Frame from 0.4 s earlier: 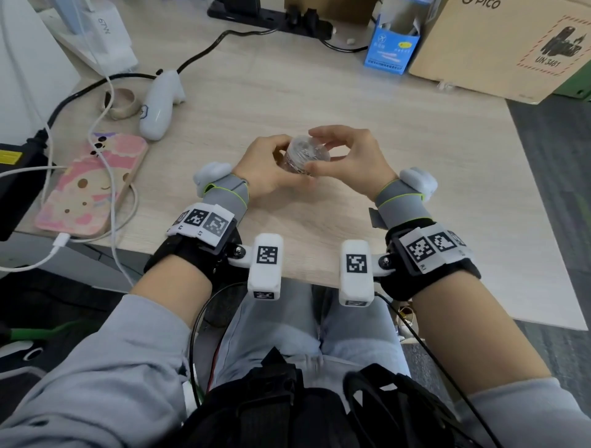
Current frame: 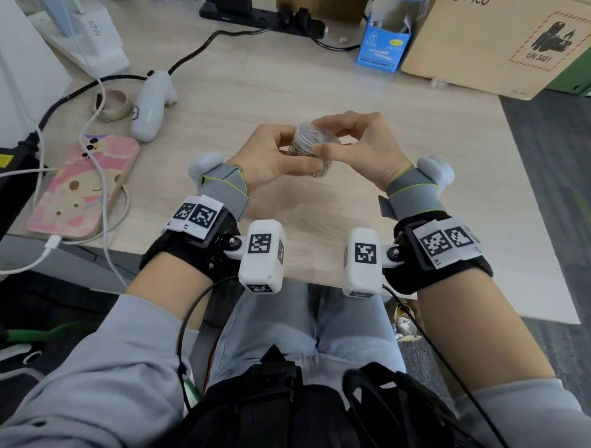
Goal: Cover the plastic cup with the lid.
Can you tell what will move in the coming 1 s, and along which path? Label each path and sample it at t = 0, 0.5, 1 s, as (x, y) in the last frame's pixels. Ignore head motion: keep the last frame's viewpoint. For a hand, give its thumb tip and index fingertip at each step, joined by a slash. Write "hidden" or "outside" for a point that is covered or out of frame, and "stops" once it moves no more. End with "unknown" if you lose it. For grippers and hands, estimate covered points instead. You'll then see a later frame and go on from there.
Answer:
small clear plastic cup with metal bits: (307, 155) (323, 143) (338, 137)
clear round plastic lid: (314, 139) (338, 136) (353, 132)
left hand: (322, 172)/(324, 147) (356, 164)/(342, 139) (362, 164)/(357, 133)
right hand: (310, 147)/(310, 123) (328, 130)/(341, 145) (343, 145)/(352, 137)

